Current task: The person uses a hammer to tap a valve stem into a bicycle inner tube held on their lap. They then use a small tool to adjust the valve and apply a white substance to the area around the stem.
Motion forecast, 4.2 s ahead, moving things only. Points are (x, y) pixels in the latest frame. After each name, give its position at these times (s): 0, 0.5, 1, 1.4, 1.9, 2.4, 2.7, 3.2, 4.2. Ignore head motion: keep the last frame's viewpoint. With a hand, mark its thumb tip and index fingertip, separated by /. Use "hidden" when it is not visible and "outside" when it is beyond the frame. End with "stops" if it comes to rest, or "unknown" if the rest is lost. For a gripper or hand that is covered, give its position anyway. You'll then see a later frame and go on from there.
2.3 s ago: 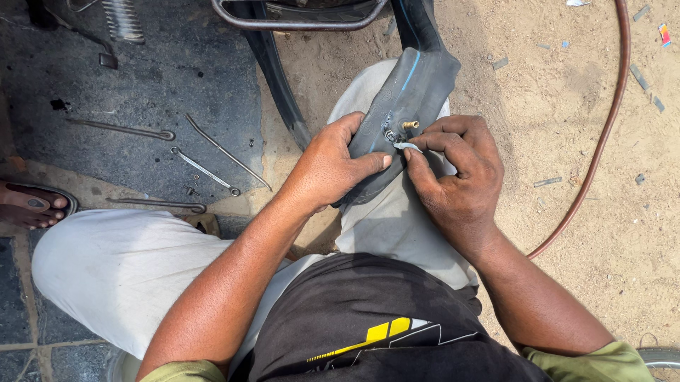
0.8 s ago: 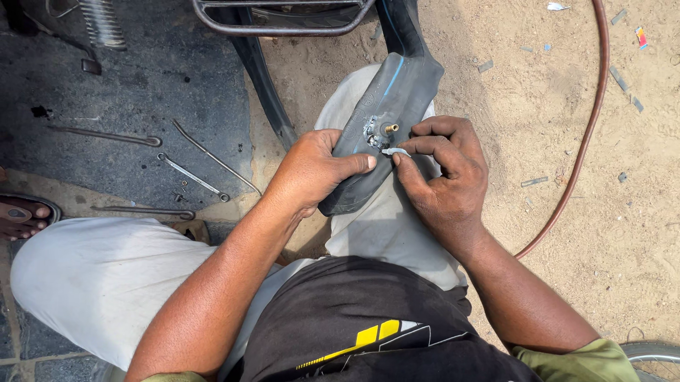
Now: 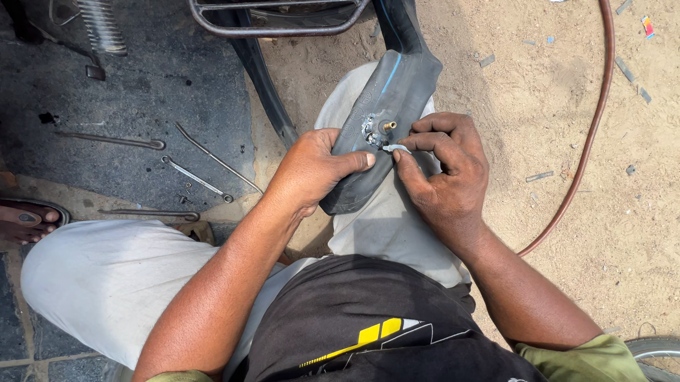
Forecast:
small silver glue tube: (396, 147) (403, 143) (393, 148) (393, 148) (399, 143) (407, 139) (410, 135) (394, 140) (390, 138)
right hand: (400, 154)/(407, 146) (403, 152)/(411, 144) (394, 157)/(403, 147) (396, 157)/(403, 148) (400, 152)/(406, 145) (410, 144)/(416, 139) (414, 140)/(420, 136) (396, 148)/(403, 140) (393, 146)/(400, 140)

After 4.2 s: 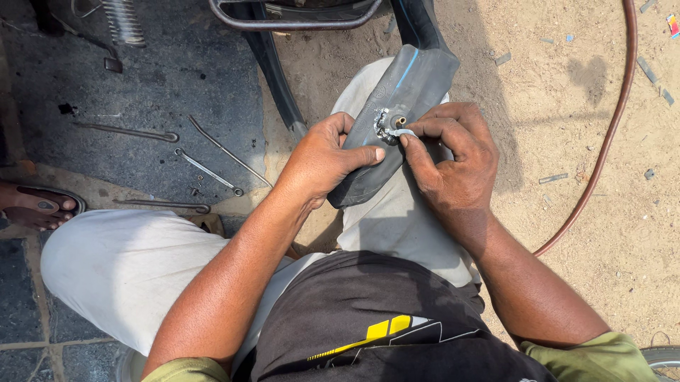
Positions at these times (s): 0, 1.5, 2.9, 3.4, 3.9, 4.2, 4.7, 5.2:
small silver glue tube: (403, 133) (402, 135) (401, 135) (387, 132) (386, 131) (386, 123) (426, 101) (427, 93)
right hand: (406, 140)/(413, 134) (404, 143)/(413, 139) (405, 143)/(411, 132) (393, 139)/(395, 128) (392, 138)/(394, 127) (391, 132)/(395, 121) (425, 107)/(431, 101) (426, 100)/(432, 96)

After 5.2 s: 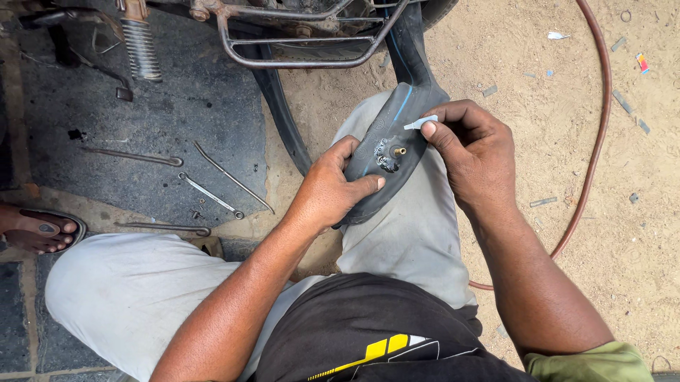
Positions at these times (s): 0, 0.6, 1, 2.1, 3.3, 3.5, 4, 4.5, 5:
small silver glue tube: (422, 122) (398, 133) (400, 134) (414, 125) (427, 124) (432, 125) (432, 151) (406, 167) (416, 153)
right hand: (421, 128)/(426, 125) (402, 137)/(407, 130) (403, 138)/(408, 130) (419, 128)/(426, 124) (428, 127)/(439, 126) (432, 129)/(442, 127) (432, 153)/(441, 149) (408, 172)/(414, 166) (421, 159)/(426, 153)

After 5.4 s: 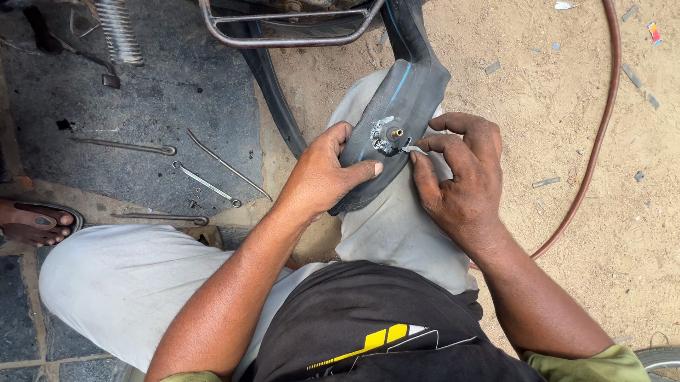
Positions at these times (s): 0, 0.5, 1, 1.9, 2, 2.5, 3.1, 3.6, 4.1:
small silver glue tube: (413, 149) (417, 124) (418, 125) (412, 119) (405, 118) (403, 115) (392, 118) (395, 115) (409, 115)
right hand: (417, 153)/(423, 147) (421, 129)/(429, 128) (421, 129)/(429, 128) (413, 123)/(422, 122) (407, 122)/(416, 120) (407, 119)/(413, 117) (396, 119)/(401, 112) (399, 117)/(405, 110) (412, 117)/(418, 110)

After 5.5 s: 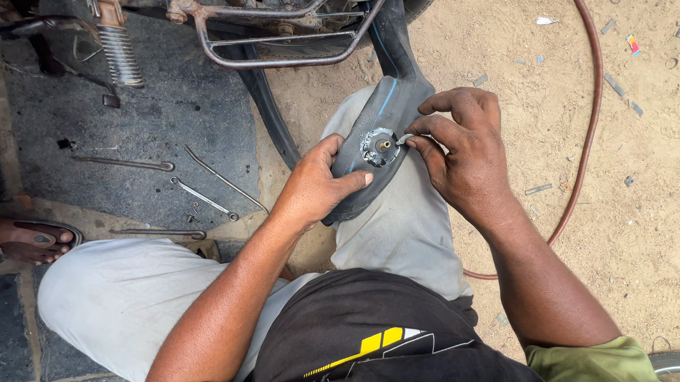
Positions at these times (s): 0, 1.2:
right hand: (408, 142)/(414, 132) (407, 156)/(413, 145)

